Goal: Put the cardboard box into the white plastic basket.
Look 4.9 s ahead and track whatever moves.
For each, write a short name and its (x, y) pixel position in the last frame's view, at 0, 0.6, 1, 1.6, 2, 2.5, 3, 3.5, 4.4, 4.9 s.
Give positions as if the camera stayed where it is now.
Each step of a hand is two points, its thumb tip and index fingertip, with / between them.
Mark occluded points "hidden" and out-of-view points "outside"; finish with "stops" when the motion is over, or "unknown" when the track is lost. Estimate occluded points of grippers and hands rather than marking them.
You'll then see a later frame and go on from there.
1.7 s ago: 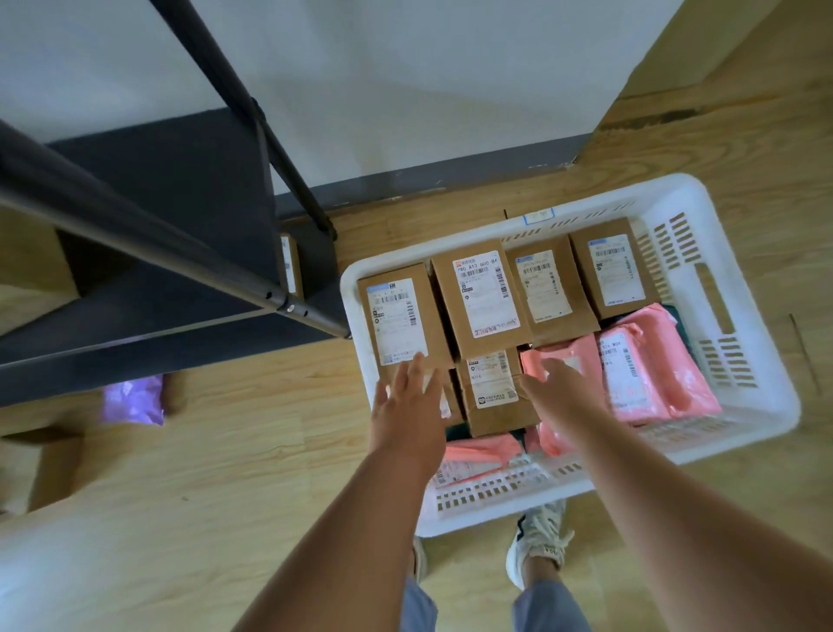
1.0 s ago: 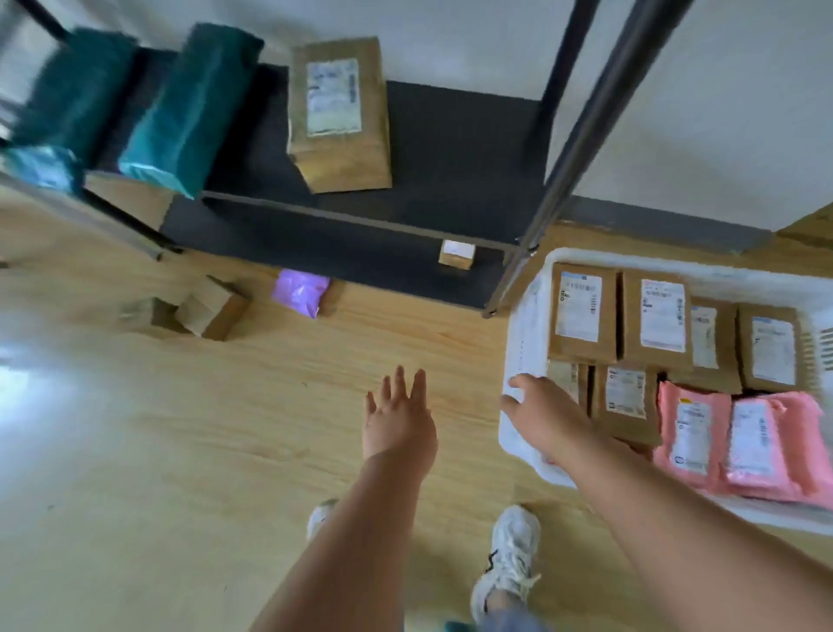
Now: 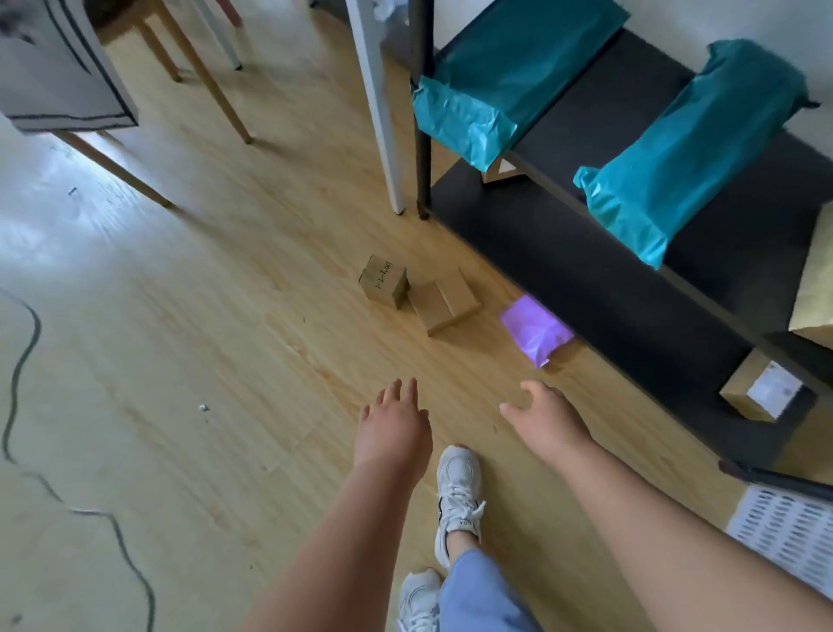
brown cardboard box with red-marked label: (444, 302) (444, 302) (447, 308) (509, 331) (594, 421) outside outside outside outside outside
left hand: (419, 402)/(407, 366) (428, 326)/(408, 313) (423, 330)/(415, 308) (476, 326)/(467, 292) (580, 388)/(568, 358) outside outside outside outside outside
right hand: (503, 400)/(521, 380) (456, 298)/(479, 284) (461, 310)/(481, 300) (510, 375)/(561, 309) (606, 480)/(683, 426) outside outside outside outside outside

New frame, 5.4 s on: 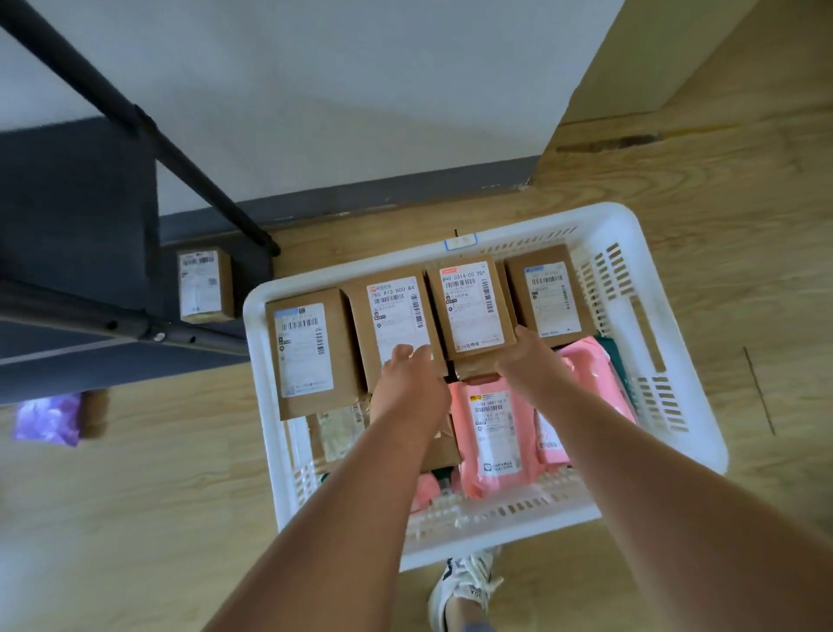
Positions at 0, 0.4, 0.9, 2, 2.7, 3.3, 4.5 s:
left hand: (424, 374)/(427, 344) (264, 508)/(292, 443) outside/(31, 597) outside outside outside outside
right hand: (511, 361)/(505, 332) (370, 496)/(409, 414) (56, 614)/(79, 501) outside outside outside outside

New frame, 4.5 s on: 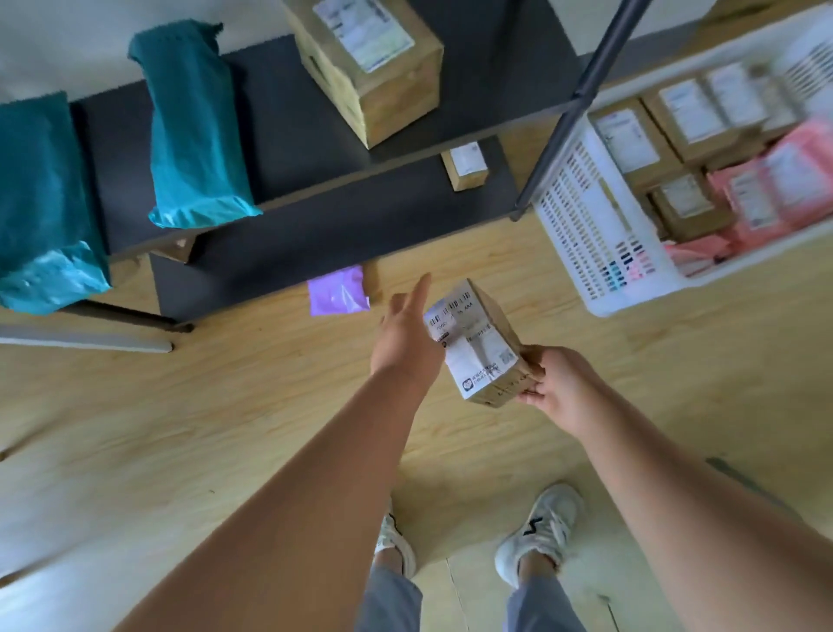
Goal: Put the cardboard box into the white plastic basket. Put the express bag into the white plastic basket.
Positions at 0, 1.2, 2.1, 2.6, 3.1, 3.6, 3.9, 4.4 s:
small cardboard box with handwritten numbers: (478, 344) outside outside outside (832, 172) outside outside outside
left hand: (424, 342)/(427, 272) outside outside outside/(825, 183) (803, 205)/(776, 197) (820, 181)/(799, 159) (740, 195)/(714, 184) (541, 365)/(515, 345)
right hand: (519, 369)/(507, 359) outside outside (827, 189)/(821, 188) (818, 197)/(816, 199) outside (792, 179)/(771, 176) (600, 288)/(589, 282)

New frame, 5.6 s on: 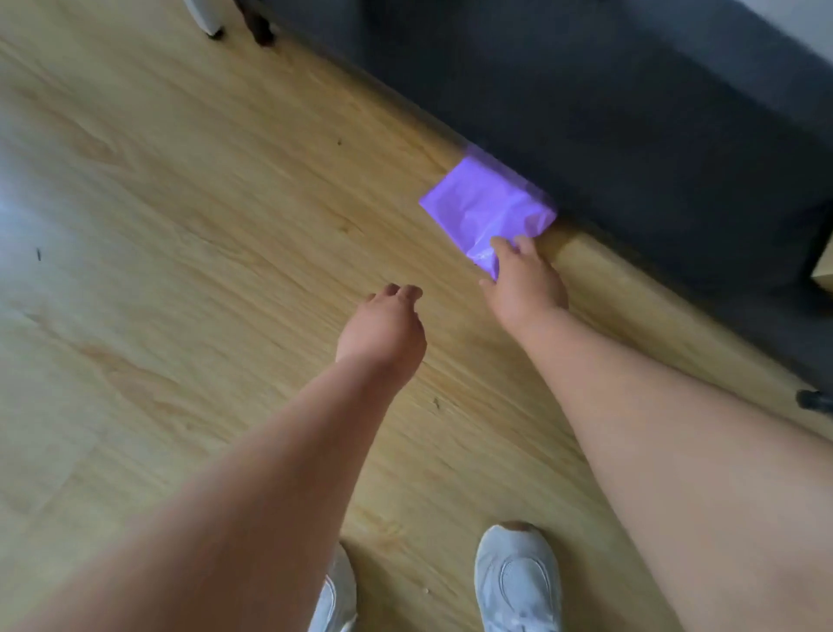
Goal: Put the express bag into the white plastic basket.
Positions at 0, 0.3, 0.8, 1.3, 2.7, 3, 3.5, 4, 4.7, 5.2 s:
purple express bag: (487, 211) (493, 220) (472, 264) (709, 337) hidden hidden outside outside outside outside
left hand: (404, 309)/(415, 281) (399, 294)/(412, 267) (406, 301)/(418, 263) (676, 273)/(545, 189) unknown
right hand: (488, 277)/(497, 243) (494, 272)/(490, 257) (544, 279)/(520, 277) outside unknown

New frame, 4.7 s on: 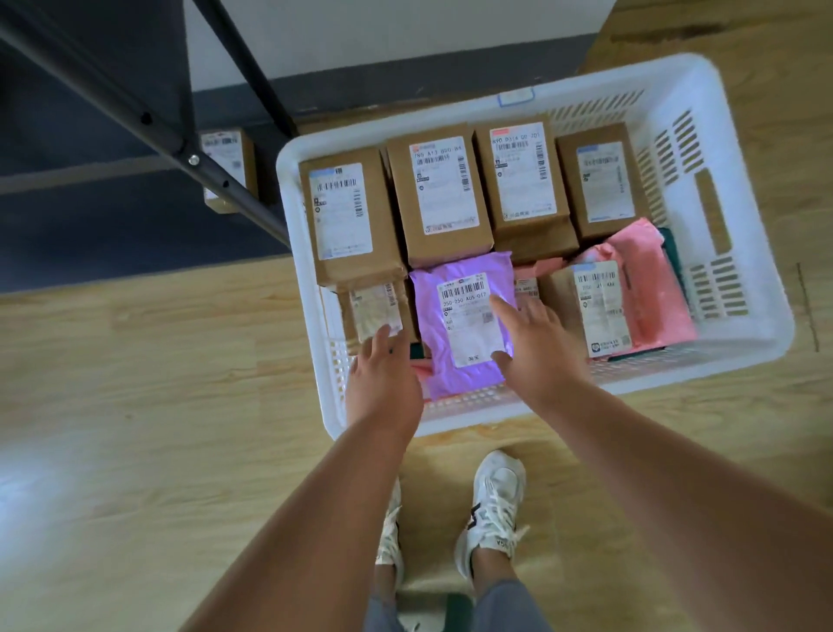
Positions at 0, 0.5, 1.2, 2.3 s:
left hand: (404, 369)/(403, 320) (360, 282)/(376, 220) (495, 345)/(513, 299) (489, 355)/(492, 306)
right hand: (497, 348)/(495, 289) (474, 266)/(442, 200) (580, 314)/(592, 260) (581, 317)/(619, 250)

